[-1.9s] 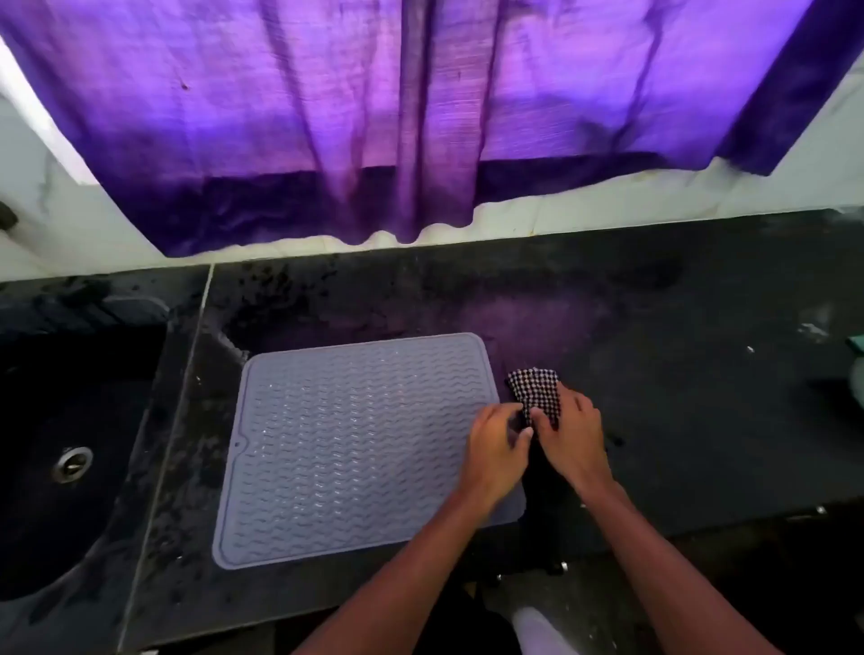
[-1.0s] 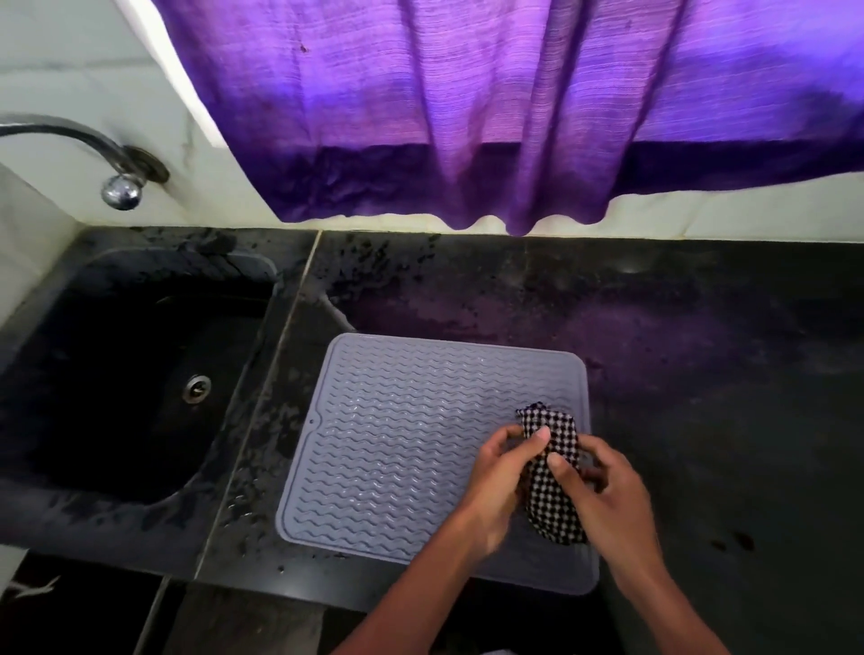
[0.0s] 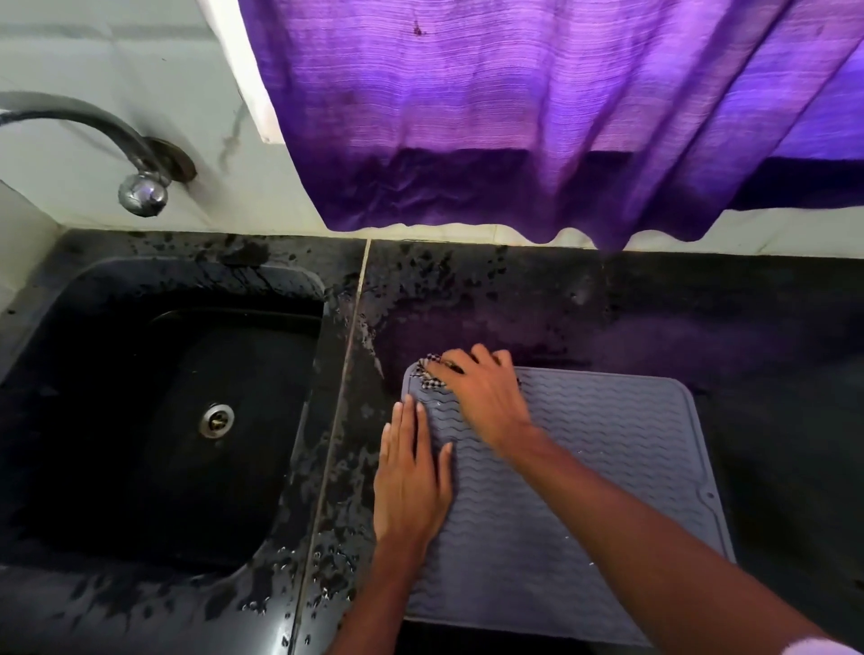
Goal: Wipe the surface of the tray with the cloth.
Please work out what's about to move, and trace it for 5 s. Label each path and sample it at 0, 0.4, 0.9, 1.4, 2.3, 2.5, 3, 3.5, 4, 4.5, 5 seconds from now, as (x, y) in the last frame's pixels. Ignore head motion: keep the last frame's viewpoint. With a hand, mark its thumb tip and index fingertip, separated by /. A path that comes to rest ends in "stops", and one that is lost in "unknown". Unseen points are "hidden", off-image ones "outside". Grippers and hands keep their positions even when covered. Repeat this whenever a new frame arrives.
black and white checkered cloth: (433, 373) (489, 379) (525, 371) (524, 386) (554, 380) (562, 389) (680, 399) (702, 397) (691, 435) (716, 511) (696, 450)
left hand: (445, 442)/(414, 407) (445, 443)/(411, 409) (442, 444)/(426, 403) (445, 447)/(433, 403) (447, 446)/(433, 404) (448, 447)/(433, 404) (453, 446)/(433, 404) (552, 430)/(541, 387) (640, 433)/(626, 389) (642, 433)/(627, 387) (636, 426)/(626, 388)
right hand: (466, 387)/(431, 364) (529, 398)/(492, 371) (548, 370)/(511, 343) (562, 402)/(526, 372) (579, 392)/(545, 354) (601, 401)/(565, 368) (716, 408)/(676, 376) (722, 406)/(693, 385) (709, 459)/(688, 414) (734, 522)/(702, 506) (713, 468)/(693, 441)

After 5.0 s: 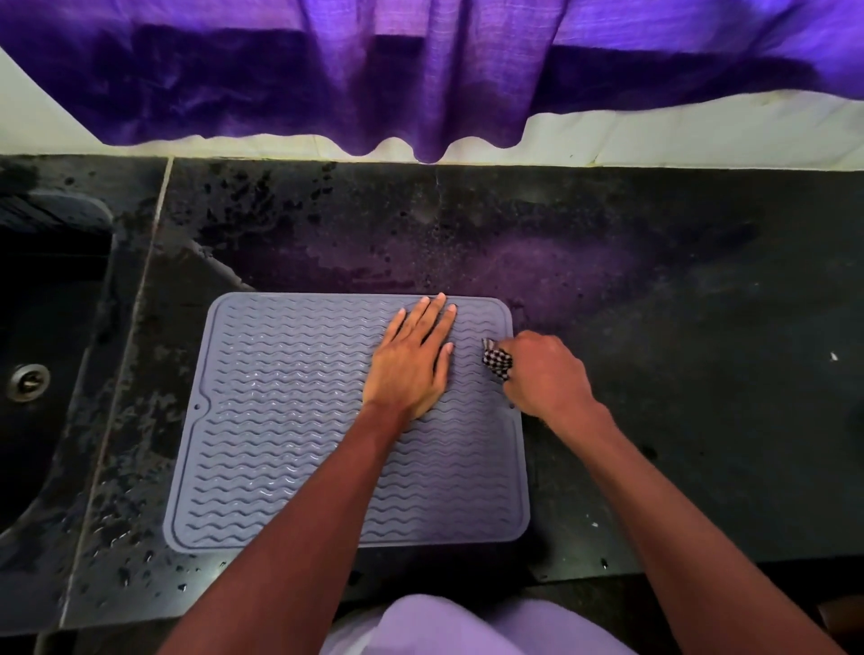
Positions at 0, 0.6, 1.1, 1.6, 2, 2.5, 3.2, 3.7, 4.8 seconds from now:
black and white checkered cloth: (497, 359) (505, 459) (534, 441) (507, 484) (536, 571) (289, 461) (295, 454) (349, 435) (497, 438)
left hand: (446, 342)/(445, 306) (446, 345)/(446, 307) (496, 372)/(454, 305) (501, 376)/(467, 306) (485, 370)/(459, 312) (174, 467)/(183, 441) (179, 472)/(174, 426) (211, 431)/(218, 394) (235, 413)/(230, 378)
right hand: (507, 374)/(498, 352) (529, 497)/(505, 449) (544, 444)/(520, 432) (517, 508)/(503, 466) (524, 561)/(493, 556) (271, 489)/(282, 453) (333, 481)/(299, 447) (369, 463)/(348, 422) (518, 468)/(503, 421)

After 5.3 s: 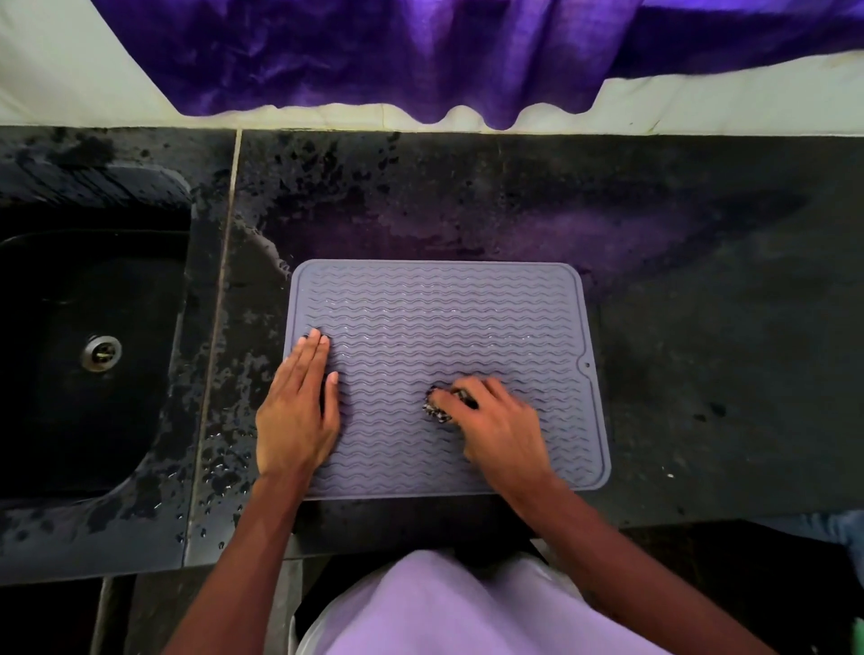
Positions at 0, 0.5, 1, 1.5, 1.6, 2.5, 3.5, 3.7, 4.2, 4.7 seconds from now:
black and white checkered cloth: (444, 404) (595, 399) (484, 410) (552, 397) (488, 398) (548, 390) (626, 384) (609, 368) (591, 428) (635, 434)
left hand: (329, 375)/(318, 339) (331, 374)/(318, 340) (336, 374)/(318, 339) (335, 372)/(319, 340) (334, 372)/(319, 339) (331, 372)/(318, 339) (338, 370)/(319, 339) (456, 357)/(450, 325) (552, 359)/(568, 332) (551, 357)/(569, 331)
right hand: (471, 425)/(439, 403) (618, 424)/(587, 388) (516, 426)/(483, 405) (580, 426)/(543, 388) (517, 420)/(474, 392) (565, 397)/(533, 381) (628, 395)/(607, 373) (604, 372)/(588, 349) (616, 461)/(586, 423) (606, 426)/(592, 398)

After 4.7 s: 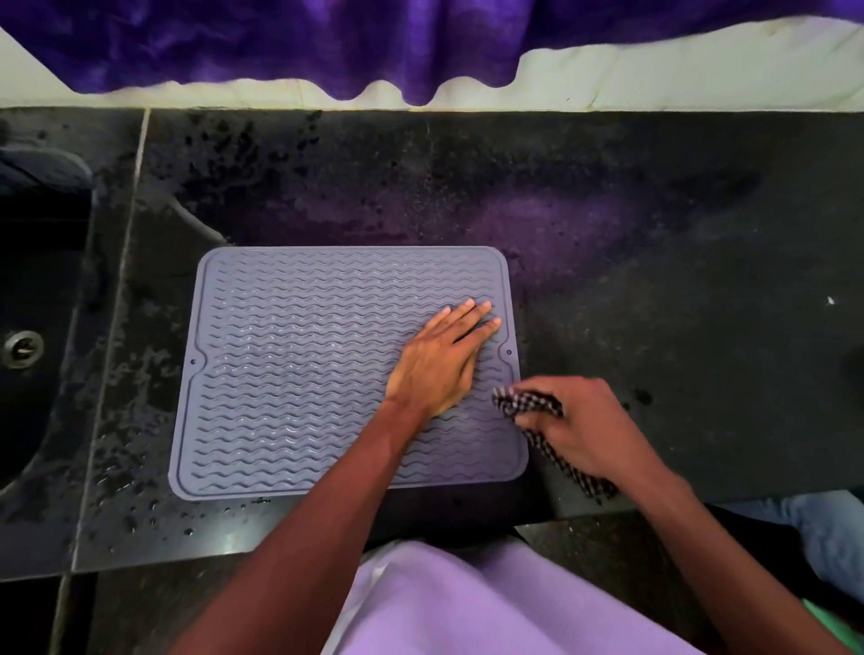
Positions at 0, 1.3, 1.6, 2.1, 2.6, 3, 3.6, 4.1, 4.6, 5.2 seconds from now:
black and white checkered cloth: (543, 425) (332, 287) (210, 265) (303, 258) (440, 246) (262, 256) (469, 260) (269, 260) (465, 262) (281, 246)
left hand: (471, 346)/(492, 318) (268, 345)/(237, 301) (261, 338)/(238, 302) (264, 342)/(239, 300) (264, 341)/(240, 300) (264, 342)/(239, 297) (264, 340)/(239, 296) (263, 341)/(238, 295) (263, 340)/(238, 296) (262, 339)/(225, 300)
right hand: (515, 418)/(502, 389) (317, 280)/(321, 259) (234, 258)/(197, 238) (345, 274)/(307, 244) (458, 265)/(443, 236) (293, 272)/(267, 246) (495, 274)/(478, 253) (296, 264)/(271, 236) (493, 270)/(473, 253) (307, 259)/(267, 228)

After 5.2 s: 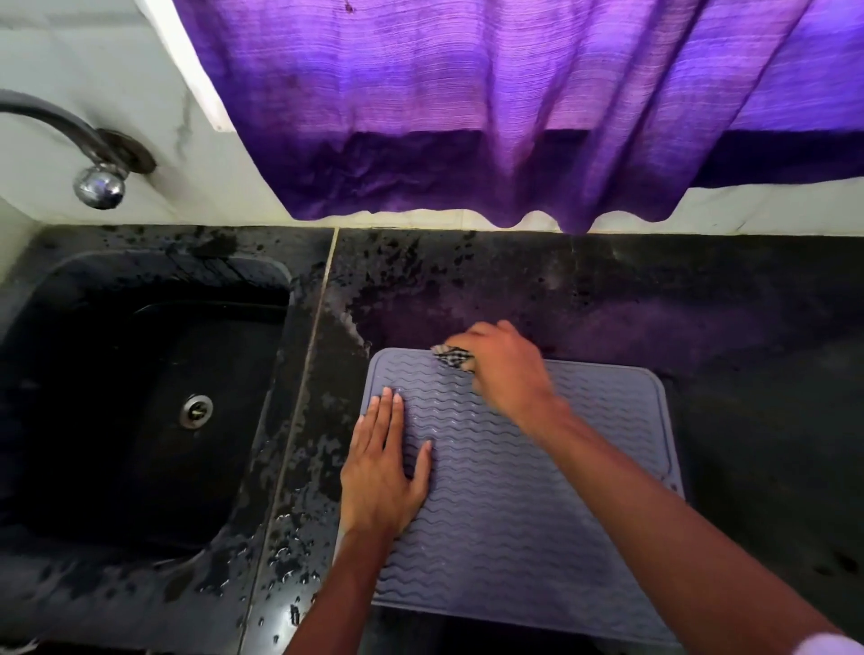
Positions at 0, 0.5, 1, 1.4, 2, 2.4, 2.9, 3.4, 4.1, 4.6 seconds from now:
black and white checkered cloth: (454, 358) (406, 368) (384, 359) (454, 378) (436, 363) (487, 376) (562, 376) (387, 382) (427, 375) (505, 390)
left hand: (424, 441)/(392, 399) (426, 440)/(392, 398) (427, 440)/(391, 400) (424, 440)/(390, 397) (425, 440)/(392, 397) (426, 441)/(392, 398) (426, 440)/(392, 399) (426, 441)/(388, 403) (442, 446)/(393, 395) (444, 450)/(394, 393)
right hand: (475, 371)/(444, 341) (432, 365)/(399, 349) (408, 355)/(374, 339) (482, 384)/(441, 357) (459, 374)/(430, 346) (523, 397)/(489, 365) (583, 388)/(553, 357) (409, 385)/(388, 373) (451, 403)/(419, 365) (526, 398)/(509, 380)

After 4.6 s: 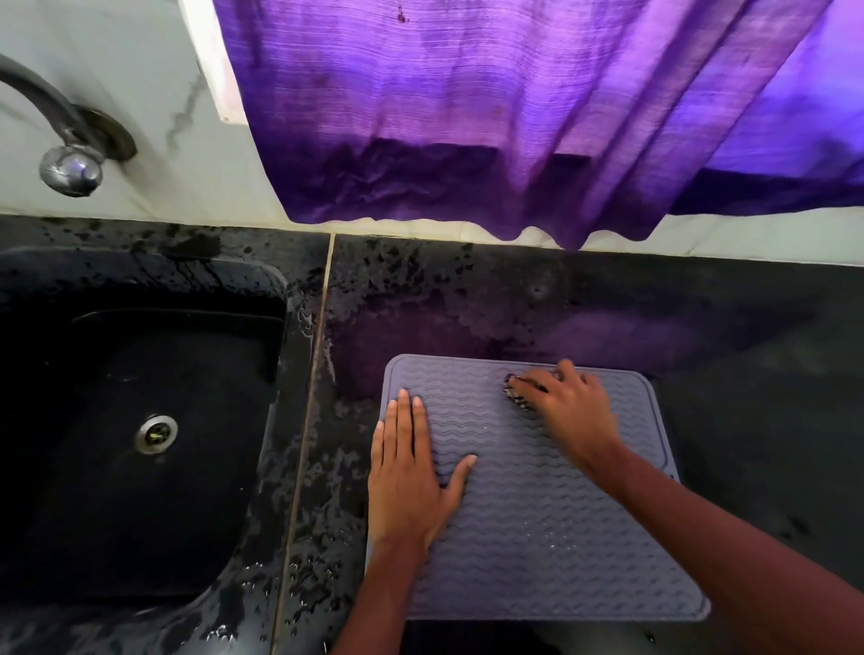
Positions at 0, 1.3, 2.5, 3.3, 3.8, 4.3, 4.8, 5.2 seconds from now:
black and white checkered cloth: (520, 393) (645, 403) (613, 386) (662, 387) (664, 459) (631, 472) (402, 403) (476, 404)
left hand: (469, 454)/(411, 401) (462, 450)/(412, 400) (464, 448)/(414, 401) (468, 447)/(412, 402) (464, 446)/(409, 402) (446, 444)/(406, 413) (440, 453)/(402, 420) (441, 457)/(404, 419)
right hand: (542, 400)/(521, 384) (680, 419)/(656, 395) (633, 387)/(597, 364) (686, 391)/(653, 376) (682, 484)/(659, 441) (608, 424)/(593, 432) (415, 404)/(389, 392) (510, 421)/(479, 405)

